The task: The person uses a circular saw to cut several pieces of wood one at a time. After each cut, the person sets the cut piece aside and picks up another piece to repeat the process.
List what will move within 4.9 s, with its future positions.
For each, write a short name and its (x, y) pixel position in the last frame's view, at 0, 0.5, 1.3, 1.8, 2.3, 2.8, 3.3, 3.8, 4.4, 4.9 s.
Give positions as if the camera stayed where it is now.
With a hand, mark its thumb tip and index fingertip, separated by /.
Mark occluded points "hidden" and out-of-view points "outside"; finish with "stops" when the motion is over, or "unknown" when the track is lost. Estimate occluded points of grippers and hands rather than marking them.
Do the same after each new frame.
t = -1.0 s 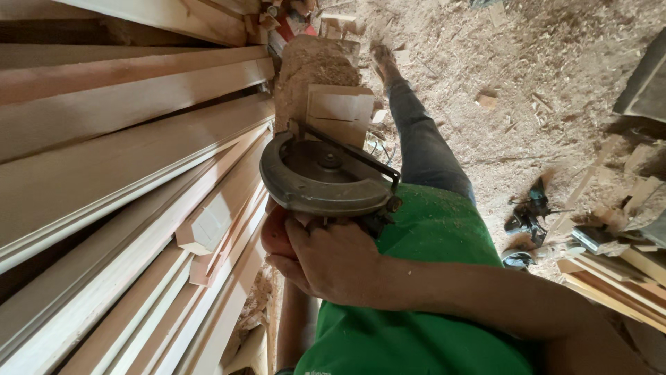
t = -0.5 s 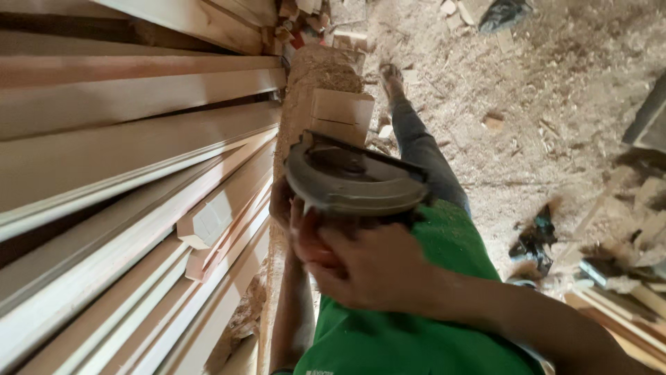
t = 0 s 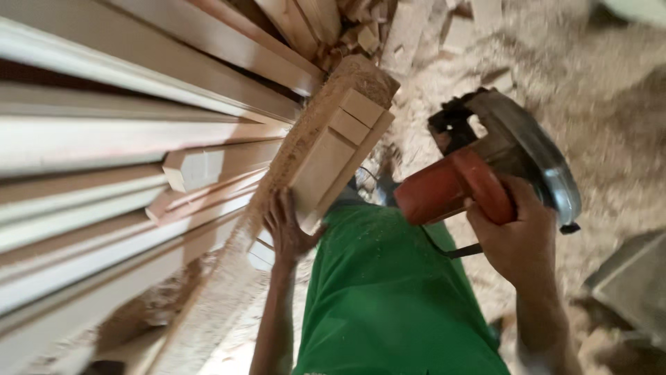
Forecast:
red and grey circular saw: (487, 167) (459, 151) (411, 119) (409, 102) (411, 78) (388, 77) (349, 127) (306, 124) (278, 121) (252, 123)
left hand: (321, 220)/(286, 188) (295, 153)/(263, 142) (311, 144)/(296, 135) (326, 147)/(307, 139) (335, 147)/(314, 138) (311, 152)/(291, 147) (243, 155)/(247, 156) (237, 153)/(246, 155) (231, 156)/(242, 155) (229, 157)/(237, 157)
right hand: (469, 203)/(491, 179) (456, 185)/(472, 162) (418, 154)/(420, 133) (418, 142)/(423, 126) (423, 123)/(423, 109) (410, 110)/(414, 89) (381, 151)/(375, 136) (338, 140)/(334, 129) (312, 134)/(301, 125) (282, 135)/(269, 122)

